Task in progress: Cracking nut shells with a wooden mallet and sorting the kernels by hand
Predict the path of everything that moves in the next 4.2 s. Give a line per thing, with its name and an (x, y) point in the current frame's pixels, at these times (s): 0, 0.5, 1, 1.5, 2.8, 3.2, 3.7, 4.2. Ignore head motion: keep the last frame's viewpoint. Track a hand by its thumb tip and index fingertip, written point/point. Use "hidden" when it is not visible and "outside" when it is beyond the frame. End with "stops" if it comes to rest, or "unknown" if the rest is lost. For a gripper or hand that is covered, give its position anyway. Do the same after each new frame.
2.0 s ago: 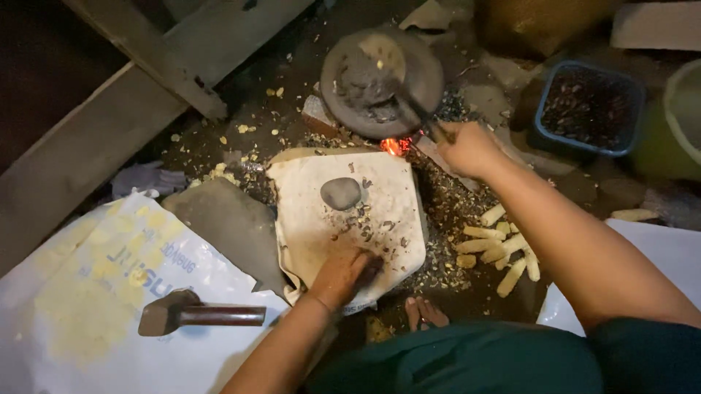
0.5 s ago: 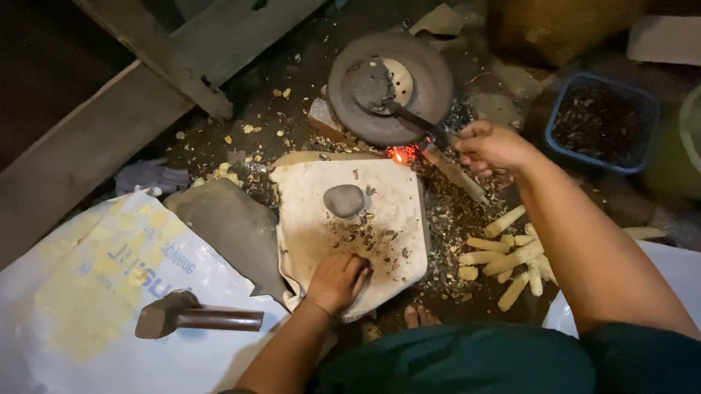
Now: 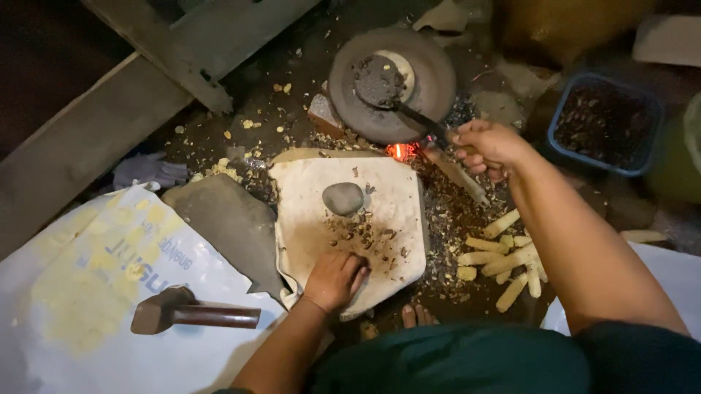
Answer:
right hand: (459, 139)/(460, 130) (462, 144)/(462, 133) (477, 156)/(480, 142) (464, 146)/(461, 139) (475, 150)/(473, 141) stops

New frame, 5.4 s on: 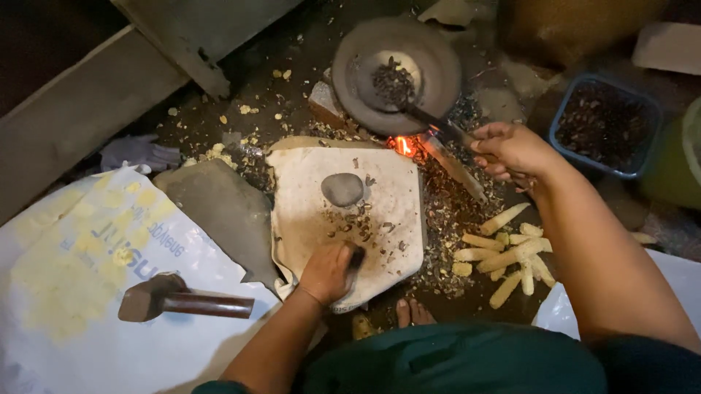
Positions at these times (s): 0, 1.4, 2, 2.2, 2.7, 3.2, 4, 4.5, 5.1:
long-handled perforated ladle: (416, 112) (412, 129) stops
round grey stone: (343, 189) (343, 189) (338, 199) (361, 224) (342, 244) (344, 228) (355, 224) (333, 239) (337, 233)
handful of roasted nuts: hidden (391, 85) (346, 199) (329, 241) (329, 241) (330, 241) (319, 241) (315, 242) (312, 243)
left hand: (353, 265)/(354, 252) (311, 185)/(310, 172) (336, 247)/(336, 239) (326, 247)/(330, 236) (326, 245)/(322, 235) (325, 246)/(324, 237) (321, 247)/(321, 236) (331, 252)/(319, 231) (313, 248)/(313, 241)
right hand: (476, 145)/(473, 135) (388, 71)/(384, 75) (334, 218)/(331, 184) (363, 240)/(356, 213) (347, 258)/(334, 237) (347, 243)/(341, 217) (355, 236)/(350, 212) (334, 252)/(326, 224) (340, 248)/(333, 223)

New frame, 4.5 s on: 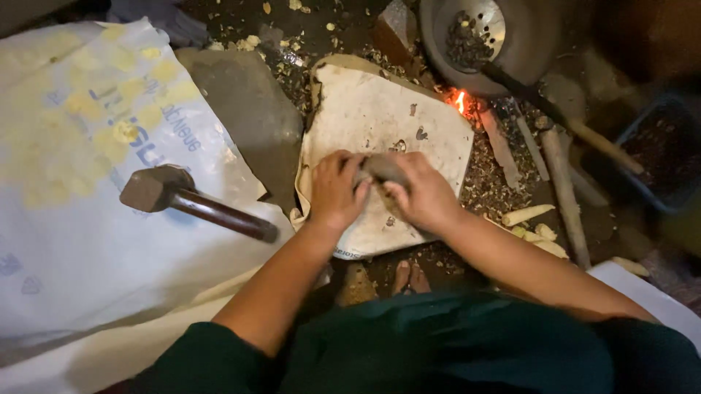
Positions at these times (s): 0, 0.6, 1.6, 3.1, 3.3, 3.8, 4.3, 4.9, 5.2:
round grey stone: (382, 170) (383, 166) (378, 165) (414, 123) stops
handful of roasted nuts: (357, 168) (353, 167) (355, 166) (378, 164) hidden hidden hidden (367, 150) (359, 167)
left hand: (369, 183)/(364, 158) (352, 174)/(356, 166) (357, 176)/(353, 160) (355, 166)/(366, 157) (367, 176)/(377, 165) (367, 149)/(373, 148) (381, 179)/(382, 173) (366, 132)/(377, 134) (354, 137)/(368, 146)
right hand: (384, 183)/(383, 152) (386, 182)/(385, 153) (381, 184)/(381, 153) (392, 187)/(388, 178) (384, 204)/(395, 192) (484, 72)/(484, 64) (396, 189)/(398, 178) (416, 173)/(412, 159) (419, 167)/(419, 170)

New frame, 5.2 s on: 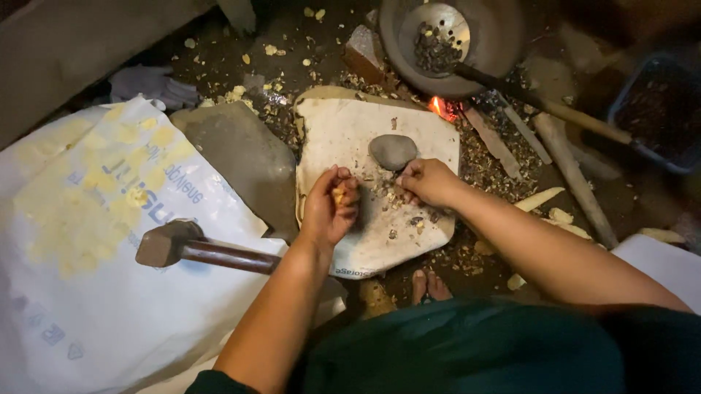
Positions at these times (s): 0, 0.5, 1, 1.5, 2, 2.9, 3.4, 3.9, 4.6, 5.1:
square-headed mallet: (194, 248) (194, 248) (192, 237) (245, 197) (201, 137) (182, 150) (174, 147) (166, 155) (168, 180) (171, 201)
handful of roasted nuts: (341, 195) (295, 166) hidden hidden hidden (79, 248) hidden hidden hidden hidden
left hand: (333, 167)/(346, 173) (305, 140)/(313, 145) (112, 209)/(116, 202) (131, 218)/(125, 213) (170, 190)/(142, 164) (98, 244)/(85, 242) (155, 202)/(152, 195) (87, 243)/(79, 237) (125, 239)/(110, 238) (112, 247)/(108, 240)
right hand: (402, 184)/(402, 186) (368, 183)/(359, 172) (187, 268)/(196, 240) (217, 223)/(243, 208) (174, 171)/(175, 163) (156, 182)/(187, 161) (148, 185)/(167, 173) (145, 188)/(176, 170) (158, 209)/(181, 187) (166, 225)/(184, 206)

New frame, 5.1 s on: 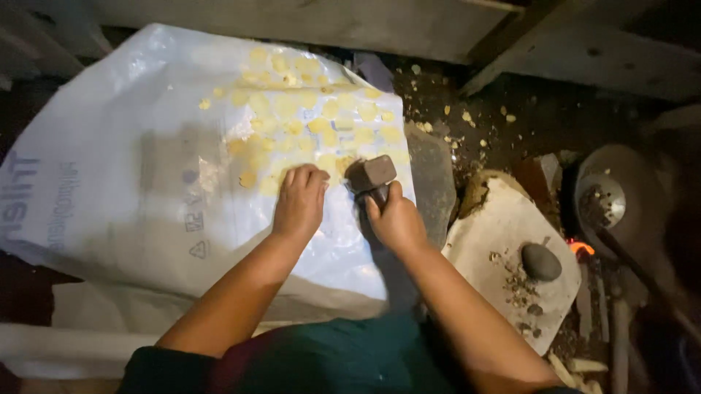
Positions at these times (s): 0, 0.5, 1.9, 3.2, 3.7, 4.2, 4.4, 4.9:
long-handled perforated ladle: (616, 246) (616, 246) (616, 246) (616, 246) (616, 246) (640, 274) (664, 279) (672, 290)
square-headed mallet: (373, 184) (375, 188) (365, 167) (388, 231) stops
left hand: (326, 186)/(328, 180) (318, 182)/(327, 177) (313, 185)/(303, 162) (333, 146)/(322, 105) (516, 283)/(541, 266) (528, 336)/(543, 310) (520, 334)/(535, 311) (540, 337)/(536, 293)
right hand: (369, 202)/(388, 198) (369, 204)/(390, 200) (362, 189)/(383, 182) (531, 262)/(524, 244) outside outside outside outside

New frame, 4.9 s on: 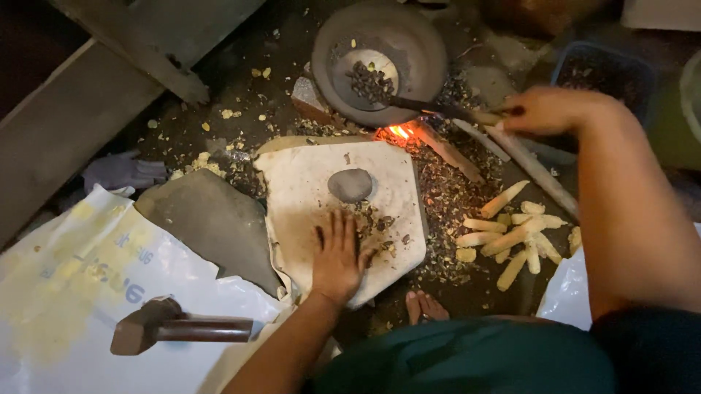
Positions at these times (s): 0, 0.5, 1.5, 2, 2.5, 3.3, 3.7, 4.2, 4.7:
long-handled perforated ladle: (411, 104) (371, 141) stops
round grey stone: (350, 185) (350, 185) (350, 185) (344, 192) (366, 207) (354, 228) (343, 218) (354, 224) (344, 214)
handful of roasted nuts: hidden (356, 66) (302, 255) (335, 246) (332, 242) (329, 235) (320, 237) (310, 239) hidden
left hand: (374, 247)/(348, 214) (389, 263)/(382, 231) (290, 237)/(300, 240) (340, 245)/(339, 235) (340, 242)/(337, 230) (336, 243)/(328, 235) (317, 247)/(313, 235) (335, 242)/(328, 238) (315, 247)/(310, 235)
right hand: (504, 128)/(508, 107) (353, 72)/(376, 58) (317, 230)/(308, 219) (348, 218)/(327, 196) (364, 226)/(359, 197) (352, 245)/(344, 221) (344, 237)/(335, 210) (353, 243)/(341, 218) (345, 233)/(339, 208)

